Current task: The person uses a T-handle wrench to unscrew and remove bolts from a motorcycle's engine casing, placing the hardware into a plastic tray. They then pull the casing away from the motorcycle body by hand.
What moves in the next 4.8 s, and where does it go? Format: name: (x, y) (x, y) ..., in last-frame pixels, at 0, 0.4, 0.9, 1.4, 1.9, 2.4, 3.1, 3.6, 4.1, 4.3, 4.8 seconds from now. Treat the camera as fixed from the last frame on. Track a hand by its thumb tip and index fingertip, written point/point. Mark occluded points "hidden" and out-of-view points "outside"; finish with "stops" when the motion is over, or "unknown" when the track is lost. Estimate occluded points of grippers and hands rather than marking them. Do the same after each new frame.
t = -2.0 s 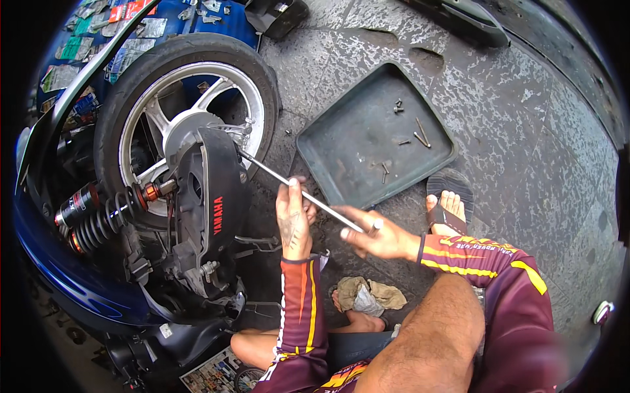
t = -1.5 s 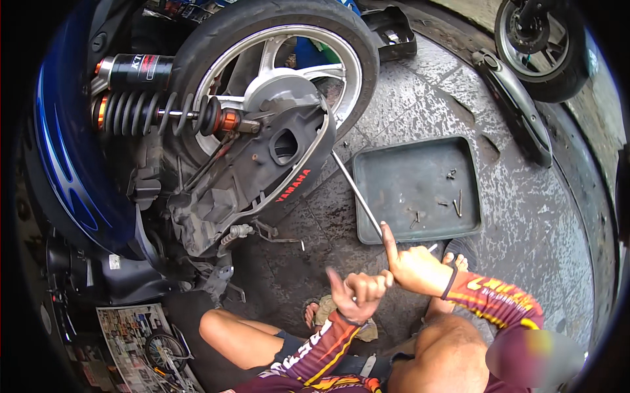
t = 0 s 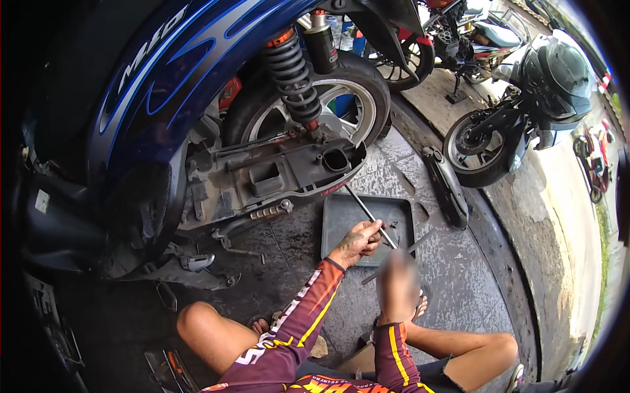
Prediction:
steel T-handle wrench: (377, 224) (373, 233) (370, 232) (373, 232) (372, 230) (378, 228) (375, 230) (369, 243) (361, 267) (351, 269) (309, 266)
short steel bolt: hidden hidden hidden hidden hidden hidden hidden hidden hidden (362, 212) (366, 230)
left hand: (382, 221)/(386, 230) (387, 241)/(388, 249) (378, 235)/(378, 244) (376, 227)/(377, 237) (373, 224)/(375, 233) (391, 239)/(394, 246) (383, 228)/(385, 235) (373, 250)/(375, 264) (369, 269)/(373, 286) (356, 268)/(362, 284) (303, 249)/(310, 268)
right hand: (396, 255)/(393, 248) (378, 284)/(380, 268) (372, 285)/(370, 267) (384, 278)/(387, 258) (401, 259)/(402, 250) (414, 248)/(414, 241) (455, 247)/(455, 236) (351, 180)/(347, 178) (345, 183)/(344, 182) (363, 216)/(366, 214) (364, 360)/(360, 356)

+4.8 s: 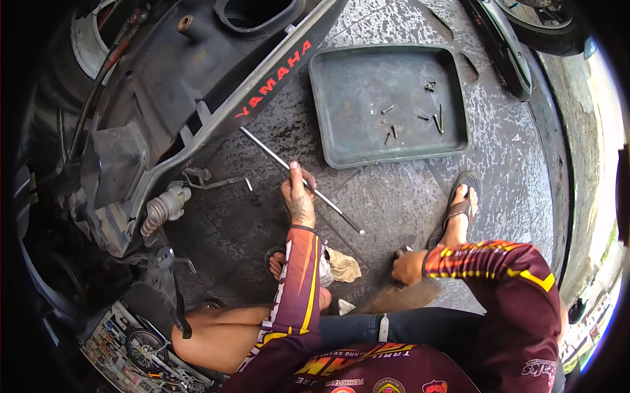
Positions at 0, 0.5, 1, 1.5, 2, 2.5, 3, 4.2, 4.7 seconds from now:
steel T-handle wrench: (307, 184) (314, 194) (326, 175) (395, 142) (417, 154) (403, 177) (343, 231) (285, 196) (303, 206)
crumpled tan rag: (339, 266) (339, 266) (339, 266) (312, 253) (177, 309) (114, 286) stops
small wooden stool: (402, 294) (421, 306) stops
left hand: (291, 162)/(310, 184) (312, 183)/(333, 203) (367, 223)/(350, 196) (318, 278)/(320, 272) (120, 348)/(124, 344) (87, 287)/(85, 285) (266, 221)/(289, 206) (239, 133)/(231, 109) (198, 118)/(201, 98)
right hand: (401, 284)/(398, 273) (370, 268)/(370, 254) (376, 207)/(377, 196) (461, 154)/(465, 142) (488, 173)/(479, 167) (477, 204)/(472, 200) (367, 260)/(364, 244) (325, 235)/(309, 219) (333, 248)/(317, 236)

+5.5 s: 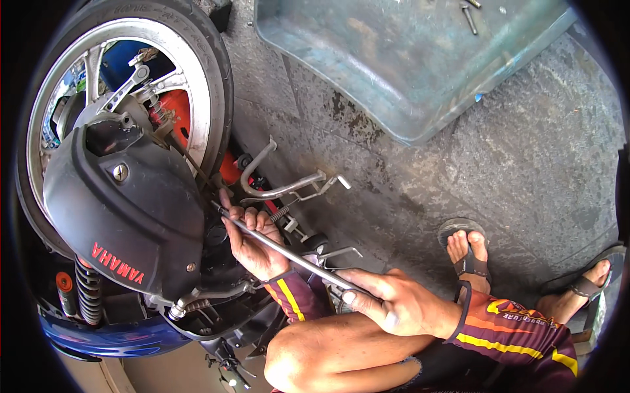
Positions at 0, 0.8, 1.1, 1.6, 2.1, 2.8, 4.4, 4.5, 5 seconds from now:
steel T-handle wrench: (295, 257) (284, 274) (321, 237) (297, 244) (317, 252) (313, 263) (303, 257) (301, 259) (309, 256)
left hand: (222, 221)/(224, 191) (341, 371)/(354, 310) (365, 356)/(409, 329) (325, 280)/(376, 285) (306, 288)/(334, 303) (293, 277)/(315, 287) (345, 316)/(362, 316) (342, 321)/(359, 320) (321, 269)/(342, 275)
right hand: (349, 297)/(337, 272) (353, 315)/(343, 280) (383, 308)/(360, 263) (377, 298)/(336, 250) (424, 313)/(423, 280) (396, 321)/(402, 283) (389, 346)/(386, 331) (398, 353)/(398, 344) outside/(185, 378)

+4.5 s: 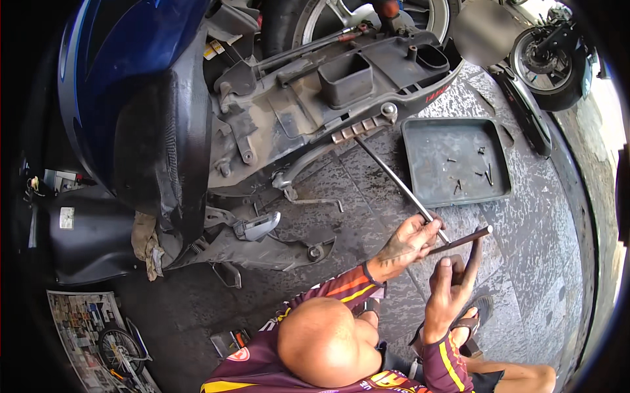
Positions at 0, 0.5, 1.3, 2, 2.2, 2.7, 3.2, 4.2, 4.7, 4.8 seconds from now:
steel T-handle wrench: (409, 196) (400, 201) (361, 234) (361, 237) (357, 242) (323, 235) (327, 240) (350, 237) stops
left hand: (438, 225)/(439, 231) (411, 209)/(408, 222) (389, 252)/(384, 265) (376, 246)/(377, 261) (368, 252)/(368, 262) (319, 218)/(322, 231) (371, 289)/(371, 252) (363, 246)/(368, 258) (359, 240)/(364, 249) (358, 240)/(363, 248)
right hand: (447, 261)/(458, 240) (502, 185)/(494, 171) (350, 137)/(346, 136) (416, 276)/(405, 249) (380, 300)/(382, 275) (341, 281)/(333, 266) (318, 292)/(308, 272) (399, 297)/(401, 271) (363, 312)/(362, 285) (348, 319)/(343, 292)

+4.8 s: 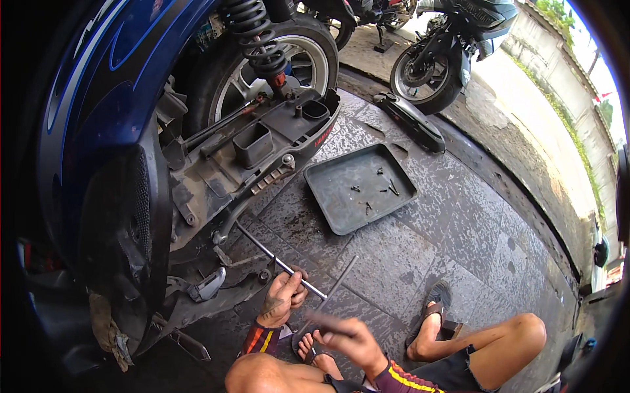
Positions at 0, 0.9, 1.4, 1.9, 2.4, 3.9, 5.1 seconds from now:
steel T-handle wrench: (289, 269) (300, 266) (299, 265) (294, 266) (296, 264) (274, 289) (316, 287)
left hand: (299, 273)/(306, 279) (320, 277)/(327, 282) (313, 271)/(321, 276) (304, 272)/(311, 277) (301, 261)/(309, 268) (304, 308)/(307, 320) (332, 296)/(338, 307)
right hand: (319, 338)/(305, 318) (328, 318)/(329, 295) (346, 310)/(341, 282) (338, 318)/(336, 287) (343, 293)/(341, 277) (242, 212)/(240, 202) (359, 224)/(352, 214)

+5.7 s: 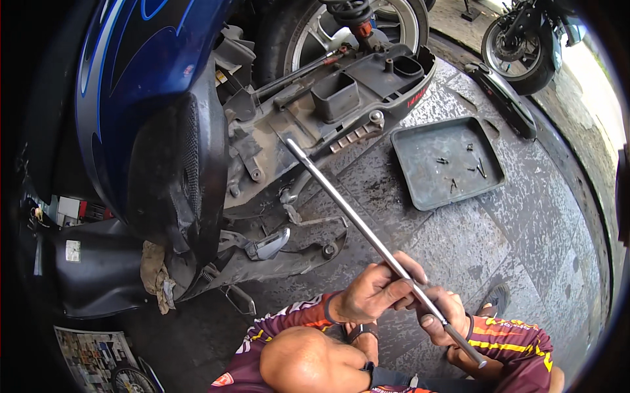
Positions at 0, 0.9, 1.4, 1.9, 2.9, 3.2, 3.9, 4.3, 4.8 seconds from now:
steel T-handle wrench: (379, 246) (304, 256) (313, 251) (308, 256) (318, 254) (329, 249) (336, 245) (322, 251) (333, 246)
left hand: (410, 286)/(423, 278) (318, 285)/(342, 271) (321, 282)/(342, 271) (415, 374)/(421, 318) (324, 262)/(346, 273) (330, 256)/(353, 268) (354, 261)/(377, 271) (337, 255)/(353, 269) (344, 257)/(369, 268)
right hand: (418, 320)/(417, 299) (333, 312)/(309, 296) (347, 302)/(320, 299) (338, 314)/(331, 284) (347, 365)/(343, 328) (348, 356)/(348, 317) (392, 335)/(440, 281) (462, 327)/(462, 300) (407, 339)/(427, 293)

